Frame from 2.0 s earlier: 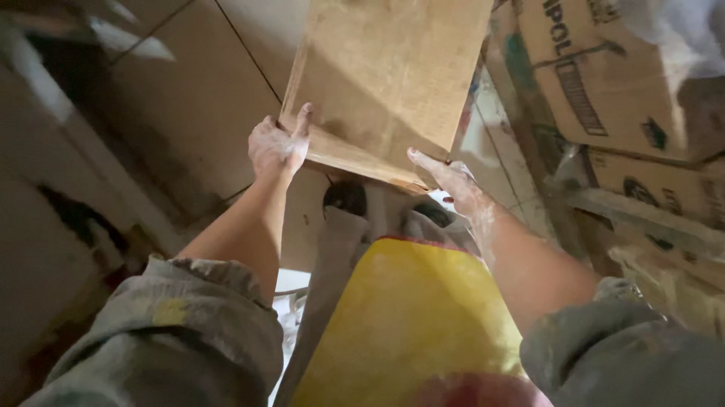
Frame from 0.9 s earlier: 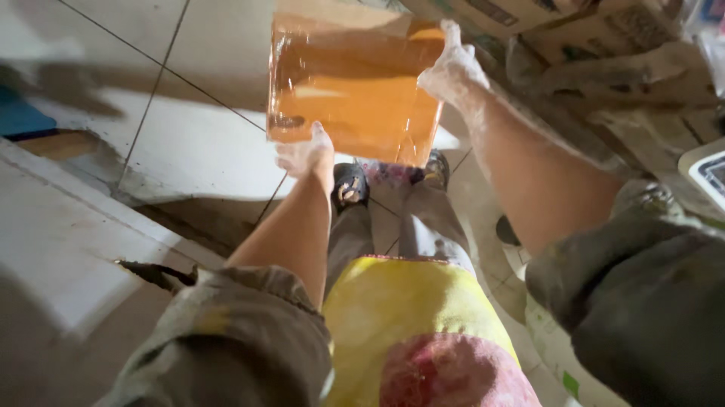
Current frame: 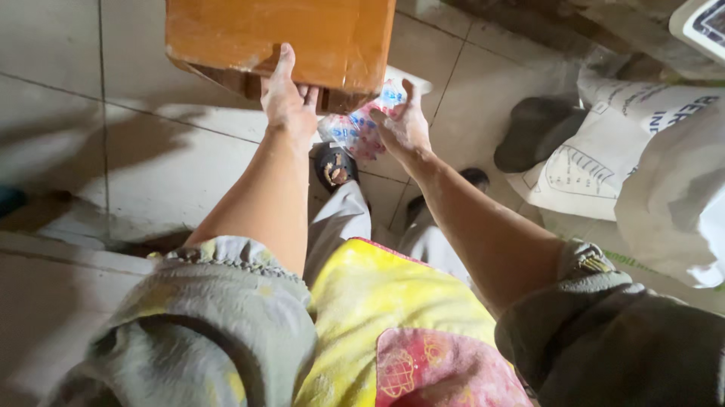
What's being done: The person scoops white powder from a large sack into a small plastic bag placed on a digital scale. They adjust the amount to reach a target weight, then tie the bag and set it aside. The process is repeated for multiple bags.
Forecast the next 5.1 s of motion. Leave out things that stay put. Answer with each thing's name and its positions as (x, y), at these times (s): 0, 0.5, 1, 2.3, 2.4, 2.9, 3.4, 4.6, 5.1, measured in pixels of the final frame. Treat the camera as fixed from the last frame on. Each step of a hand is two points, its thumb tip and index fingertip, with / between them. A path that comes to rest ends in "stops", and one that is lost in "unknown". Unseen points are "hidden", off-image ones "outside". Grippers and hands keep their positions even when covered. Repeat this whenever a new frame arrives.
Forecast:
orange taped cardboard box: (281, 43) (360, 76) (445, 107) (412, 95) (417, 91) (386, 106) (386, 106) (386, 106) hidden
left hand: (286, 48)/(285, 52) (370, 75)/(367, 91) (432, 106)/(428, 109) (404, 108)/(351, 78) (422, 116)/(388, 78) (453, 190)/(446, 179) (424, 219)/(413, 206) (630, 322)/(603, 288) outside
right hand: (374, 114)/(406, 82) (476, 118)/(484, 117) (522, 148)/(543, 149) (466, 162)/(472, 156) (466, 161)/(471, 156) (486, 191)/(483, 189) (549, 309)/(538, 304) outside (651, 392)/(620, 375)

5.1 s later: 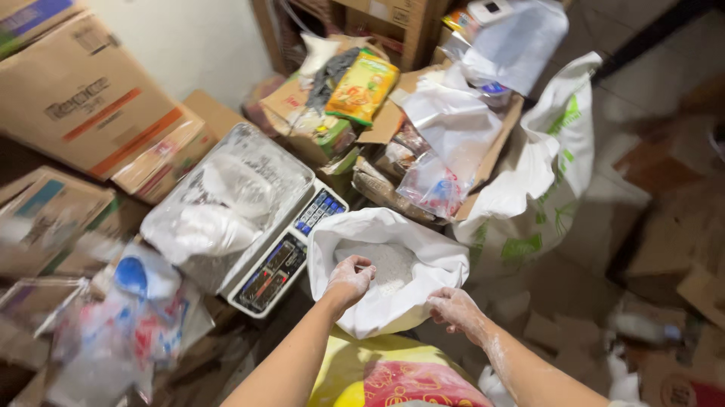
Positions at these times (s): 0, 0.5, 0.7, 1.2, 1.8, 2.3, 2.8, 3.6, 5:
left hand: (373, 269)/(369, 267) (324, 321)/(312, 318) (321, 340)/(304, 329) (317, 349)/(302, 335) (332, 355)/(347, 350) (356, 344)/(364, 344) (362, 329)/(373, 332) (346, 341)/(359, 336) (274, 333)/(274, 323)
right hand: (430, 300)/(428, 302) (384, 360)/(391, 368) (377, 380)/(385, 401) (367, 392)/outside (358, 375)/(373, 395) (375, 345)/(386, 361) (384, 344)/(391, 356) (379, 338)/(387, 339) (286, 336)/(286, 328)

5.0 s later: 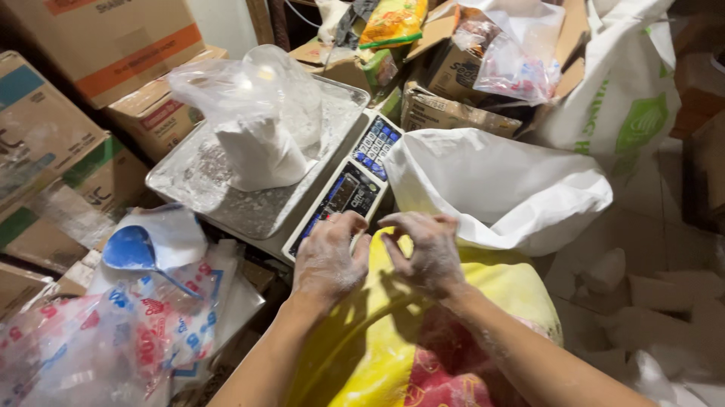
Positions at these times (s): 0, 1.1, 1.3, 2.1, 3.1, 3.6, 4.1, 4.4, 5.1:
blue plastic spoon: (138, 253) (128, 246) (128, 243) (354, 249) (518, 141) (544, 144) (537, 148) (713, 117) (614, 118)
translucent plastic scoop: (288, 96) (288, 96) (288, 96) (288, 96) (430, 112) (492, 157) (484, 169) stops
left hand: (366, 240)/(360, 228) (115, 271)/(89, 262) (113, 267)/(82, 260) (340, 170)/(327, 123) (445, 125)/(451, 124) (452, 164)/(459, 161) (455, 173)/(459, 169) stops
right hand: (384, 241)/(382, 227) (137, 287)/(145, 261) (135, 285)/(147, 267) (366, 249)/(364, 243) (503, 179)/(502, 193) (565, 201)/(575, 187) (546, 204)/(553, 182) (607, 197)/(641, 173) (567, 205)/(589, 180)

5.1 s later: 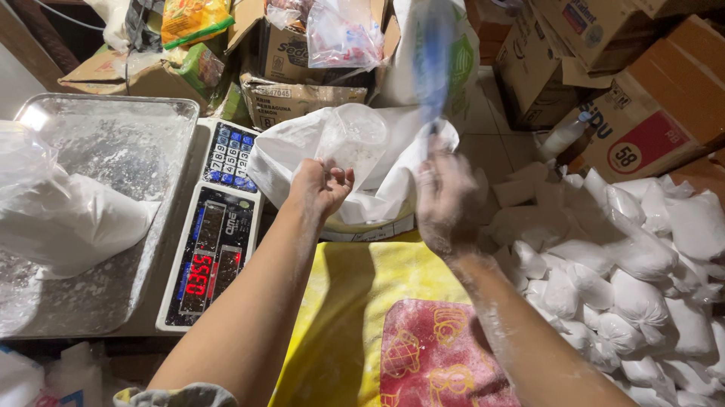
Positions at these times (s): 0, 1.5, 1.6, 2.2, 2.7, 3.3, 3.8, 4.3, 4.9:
blue plastic spoon: (434, 74) (381, 137) (397, 136) (489, 99) (468, 95) (225, 195) outside outside (249, 160)
translucent plastic scoop: (353, 145) (352, 149) (355, 149) (354, 155) (347, 154) outside outside outside outside
left hand: (325, 165)/(330, 160) (341, 149)/(342, 148) (342, 146)/(343, 147) (331, 165)/(344, 164) (291, 150)/(304, 154) outside/(60, 402) outside outside (171, 304)/(158, 283)
right hand: (427, 167)/(435, 137) (400, 175)/(399, 199) (404, 183)/(405, 216) (470, 158)/(454, 192) (437, 162)/(422, 192) (228, 294)/(218, 292) outside outside (310, 233)/(290, 228)

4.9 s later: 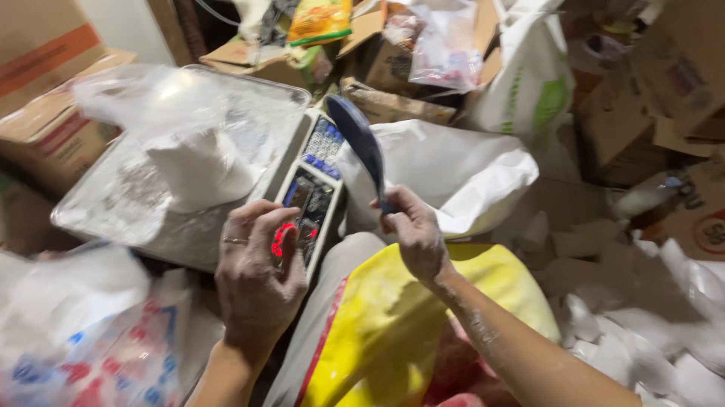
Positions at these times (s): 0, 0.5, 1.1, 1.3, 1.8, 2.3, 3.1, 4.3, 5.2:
blue plastic spoon: (360, 141) (486, 95) (423, 162) (419, 188) (432, 188) (434, 207) (423, 214) (449, 161) (266, 44)
large white powder sack: (436, 181) (436, 181) (437, 171) (438, 171) (443, 190) (458, 182) (454, 173) (442, 194) (442, 194)
left hand: (290, 234)/(290, 213) (406, 144)/(388, 122) (396, 134)/(374, 108) (391, 136)/(372, 111) (394, 157)/(384, 146) (406, 118)/(392, 124) (410, 116)/(402, 123) (405, 126)/(384, 108) (133, 66)/(119, 67)
right hand: (393, 215)/(377, 207) (496, 148)/(484, 146) (451, 175)/(452, 180) (449, 193)/(448, 198) (455, 195)/(455, 199) (441, 216)/(440, 221) (433, 219)/(431, 227) (487, 166)/(482, 174) (330, 21)/(331, 34)

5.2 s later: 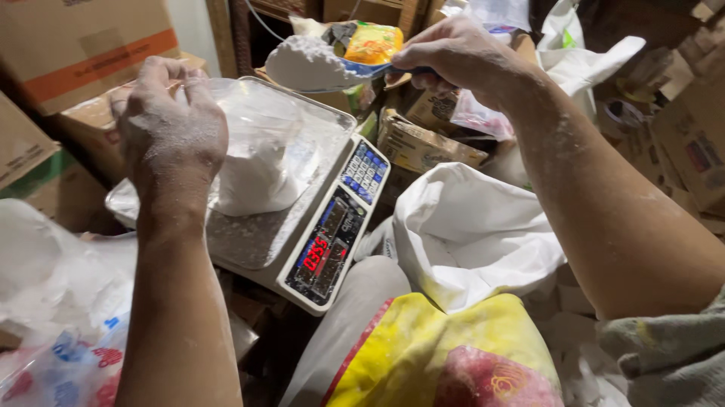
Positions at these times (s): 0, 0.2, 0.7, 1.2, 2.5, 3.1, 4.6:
blue plastic spoon: (328, 70) (283, 75) (268, 96) (261, 96) (370, 106) (479, 207) (454, 230)
large white powder sack: (476, 235) (476, 235) (476, 235) (476, 235) (476, 235) (476, 235) (475, 220)
clear plastic bag of powder: (258, 153) (258, 153) (249, 136) (257, 132) (239, 134) stops
left hand: (195, 76)/(180, 73) (206, 65)/(154, 59) (300, 138)/(164, 91) (293, 119)/(168, 86) (356, 155)/(330, 149) (397, 220)/(389, 213) (464, 274)/(462, 280)
right hand: (398, 59)/(394, 70) (350, 57)/(347, 64) (316, 87)/(315, 84) (316, 99)/(315, 95) (426, 135)/(420, 143) (521, 210)/(522, 212) (475, 236)/(474, 235)

